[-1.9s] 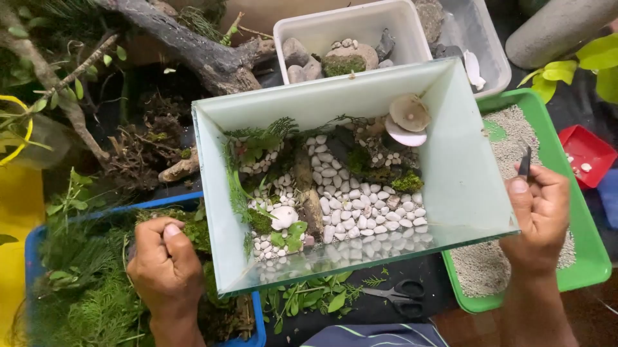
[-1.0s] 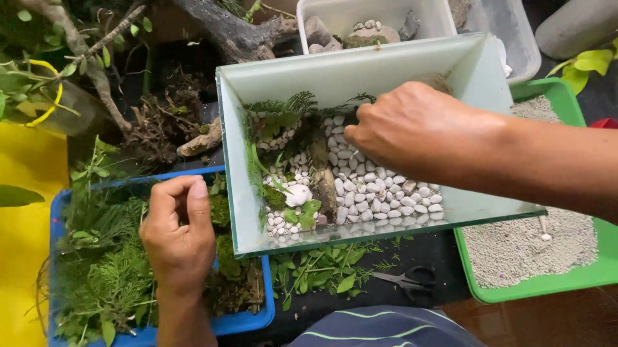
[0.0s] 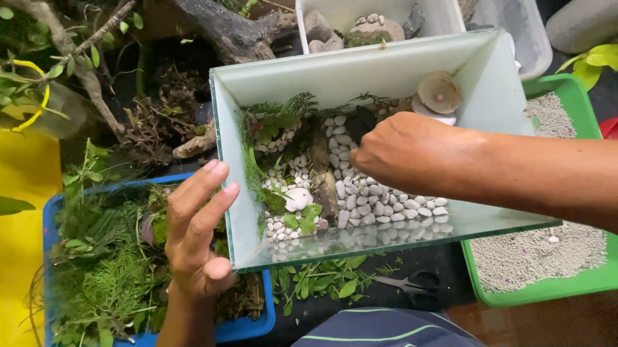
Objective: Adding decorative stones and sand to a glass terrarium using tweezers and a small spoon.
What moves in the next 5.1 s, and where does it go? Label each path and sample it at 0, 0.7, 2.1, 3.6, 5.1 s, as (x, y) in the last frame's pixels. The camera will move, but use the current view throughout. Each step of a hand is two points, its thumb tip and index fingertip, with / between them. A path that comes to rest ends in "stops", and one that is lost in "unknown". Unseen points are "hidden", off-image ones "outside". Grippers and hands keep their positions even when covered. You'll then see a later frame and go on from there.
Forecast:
metal tweezers: hidden (359, 154) (138, 261) (194, 237) (193, 234)
left hand: (219, 271)/(233, 192) (353, 214)/(330, 137) (177, 244)/(190, 224) (226, 233)/(213, 202) (225, 231)/(210, 201)
right hand: (378, 153)/(384, 160) (411, 130)/(436, 137) (542, 204)/(547, 191) (510, 199)/(507, 190) (576, 165)/(566, 153)

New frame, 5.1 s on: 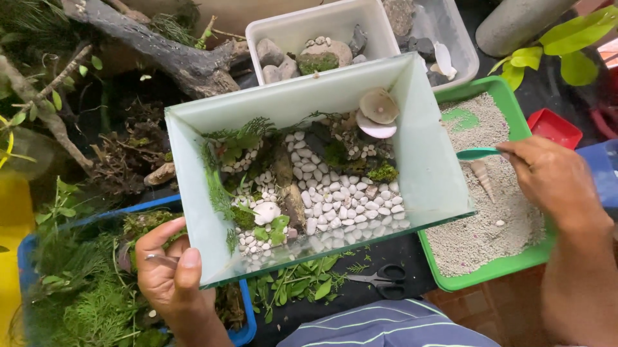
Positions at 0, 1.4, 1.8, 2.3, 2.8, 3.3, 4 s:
metal tweezers: (162, 259) (159, 270) (161, 268) (160, 271) (160, 269) (159, 269) (154, 268)
small teal spoon: (478, 153) (475, 189) stops
flat speckled stone: (400, 15) (400, 15) (393, 10) (396, 16) (393, 14) (394, 6) (389, 38)
right hand: (506, 157)/(499, 147) (408, 21)/outside (404, 25)/(404, 5) (408, 29)/(414, 2) (407, 29)/outside (415, 23)/(408, 10) (423, 8)/(421, 4)

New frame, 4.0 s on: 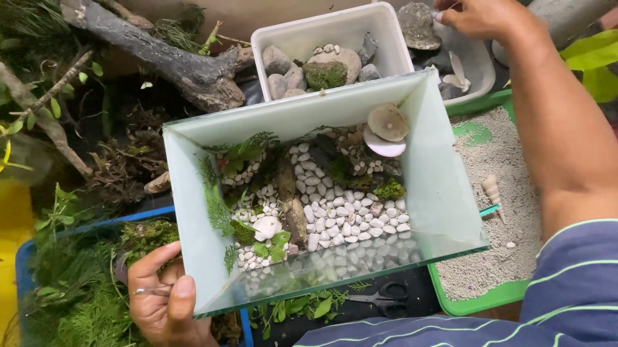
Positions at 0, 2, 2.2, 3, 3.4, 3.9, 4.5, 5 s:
metal tweezers: (152, 291) (316, 145) (312, 153) (297, 161) (301, 168) (284, 187) (325, 225) (328, 230)
rough grey rock: hidden (429, 132) (371, 191) (339, 194) (335, 204) (340, 223) hidden hidden
left hand: (185, 280)/(173, 248) (331, 178)/(357, 152) (346, 196)/(364, 163) (328, 201)/(328, 195) (329, 203)/(332, 194) (294, 208)/(306, 204) (315, 242)/(305, 251) (318, 248)/(299, 256)
right hand: (441, 15)/(439, 11) (465, 119)/(455, 116) (394, 175)/(376, 177) (386, 223)/(343, 139) (348, 247)/(330, 155) (356, 243)/(355, 196) (368, 240)/(345, 203) (364, 245)/(345, 205)

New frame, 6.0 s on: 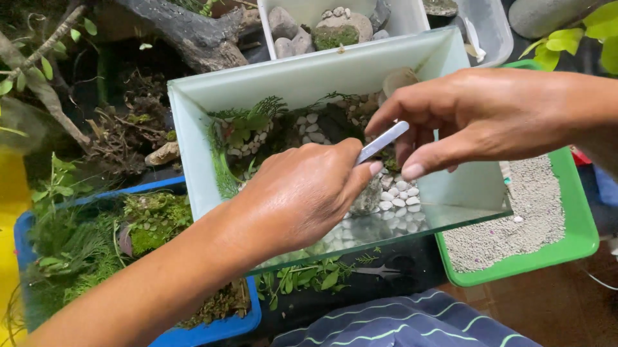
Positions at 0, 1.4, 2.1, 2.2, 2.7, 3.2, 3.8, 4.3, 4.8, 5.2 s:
metal tweezers: (380, 143) (510, 139) (504, 141) (502, 141) (502, 141) (507, 142) (510, 141) (508, 141) (513, 139) (552, 159)
rough grey rock: (367, 198) (377, 174) (383, 178) (383, 177) (383, 177) (385, 180) (385, 179) (387, 179) (388, 180) (383, 193)
left hand: (377, 167)/(346, 185) (383, 191)/(358, 169) (387, 182)/(371, 188) (386, 182)/(373, 189) (388, 181)/(371, 184) (390, 188)/(371, 185) (388, 188)/(371, 189) (388, 189)/(374, 192) (388, 189)/(374, 194) (439, 120)/(409, 151)
right hand: (410, 175)/(368, 145) (561, 131)/(538, 133) (551, 133)/(526, 137) (549, 133)/(526, 137) (546, 133)/(524, 136) (550, 134)/(528, 137) (559, 134)/(536, 134) (554, 134)/(533, 135) (561, 132)/(539, 134) (612, 157)/(571, 161)

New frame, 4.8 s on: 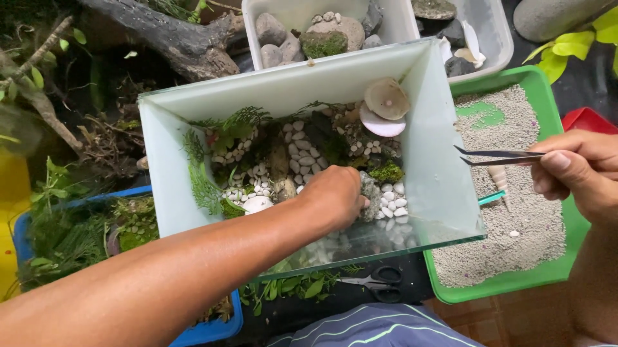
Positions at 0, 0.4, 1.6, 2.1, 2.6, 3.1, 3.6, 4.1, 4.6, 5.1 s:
metal tweezers: (502, 157) (540, 182) (79, 320) (86, 311) (97, 312) (90, 299) (118, 290) (116, 290) (117, 283) (118, 282)
rough grey rock: (370, 196) (362, 208) stops
small teal spoon: (491, 198) (491, 198) hidden (497, 205) (558, 226) (505, 238) (560, 220) (596, 180) (482, 161) (483, 192)
left hand: (370, 205)/(355, 209) (396, 152)/(368, 180) (138, 310)/(134, 284) (122, 298)/(136, 264) (128, 297)/(138, 260) (120, 291)/(136, 239) (147, 290)/(177, 243) (146, 289)/(181, 244) (146, 282)/(182, 241) (153, 279)/(183, 240)
right hand: (552, 153)/(531, 153) (602, 185)/(561, 185) (495, 228)/(498, 212) (509, 213)/(517, 206) (593, 221)/(588, 215) (524, 231)/(512, 230) (590, 194)/(577, 200) outside/(612, 137) (506, 109)/(495, 124) (556, 209)/(534, 188)

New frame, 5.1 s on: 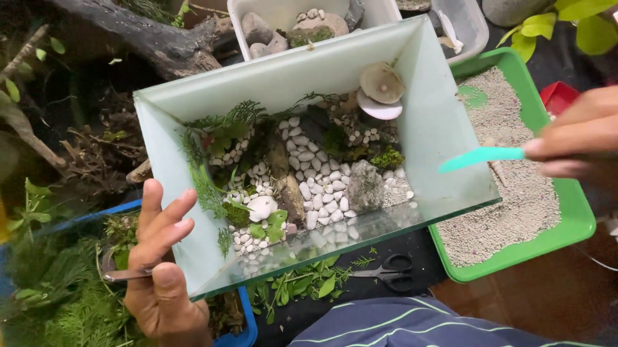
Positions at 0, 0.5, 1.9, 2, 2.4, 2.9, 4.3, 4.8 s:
metal tweezers: (126, 276) (115, 290) hidden hidden hidden hidden (119, 314) (118, 314)
small teal spoon: (483, 156) (491, 148) (481, 174) (481, 174) (480, 172) (480, 172) (485, 177) (496, 185)
left hand: (165, 267)/(191, 230) (156, 268)/(171, 234) (376, 171)/(376, 189) (376, 170)/(377, 187) (384, 166)/(381, 181) (383, 169)/(382, 184) (139, 278)/(143, 240) unknown
right hand: (552, 164)/(528, 148) (510, 147)/(498, 141) (475, 183)/(465, 183) (475, 183)/(465, 182) (474, 182)/(465, 182) (474, 182)/(464, 181) (484, 184)/(471, 183) (489, 200)/(479, 207)

